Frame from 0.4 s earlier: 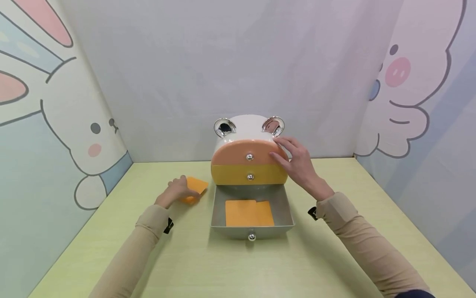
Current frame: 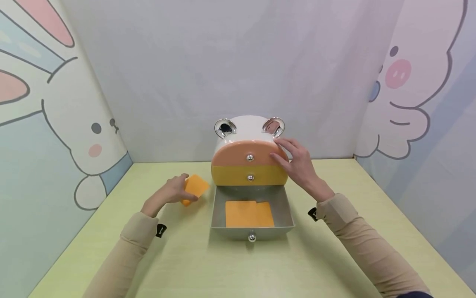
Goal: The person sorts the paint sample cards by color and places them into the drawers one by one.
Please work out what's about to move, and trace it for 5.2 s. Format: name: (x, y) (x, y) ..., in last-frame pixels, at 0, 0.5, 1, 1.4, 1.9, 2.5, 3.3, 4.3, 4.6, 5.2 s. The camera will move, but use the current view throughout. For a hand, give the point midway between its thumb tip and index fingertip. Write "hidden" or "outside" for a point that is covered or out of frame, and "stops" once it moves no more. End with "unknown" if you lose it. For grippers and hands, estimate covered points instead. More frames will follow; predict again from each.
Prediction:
orange paint sample card: (194, 189) (194, 196) (205, 200) (233, 201) (259, 204) (260, 214) (259, 206) stops
gray drawer with silver knob: (251, 218) (251, 218) (251, 218) (251, 218) (251, 218) (251, 218) (252, 217) (252, 212) (251, 207) (251, 200)
left hand: (190, 189) (192, 198) (204, 204) (231, 206) (258, 210) (266, 217) (258, 242) (259, 233) (259, 228) (257, 217)

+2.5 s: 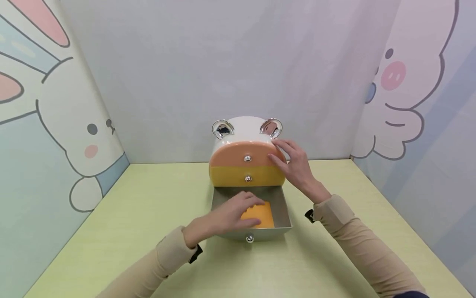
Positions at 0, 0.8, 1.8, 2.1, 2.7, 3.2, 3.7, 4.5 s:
gray drawer with silver knob: (250, 219) (250, 218) (249, 213) (249, 208) (249, 201) (248, 197) (248, 194) (248, 191)
left hand: (264, 218) (256, 243) (257, 234) (256, 229) (255, 218) (254, 209) (253, 202) (251, 197)

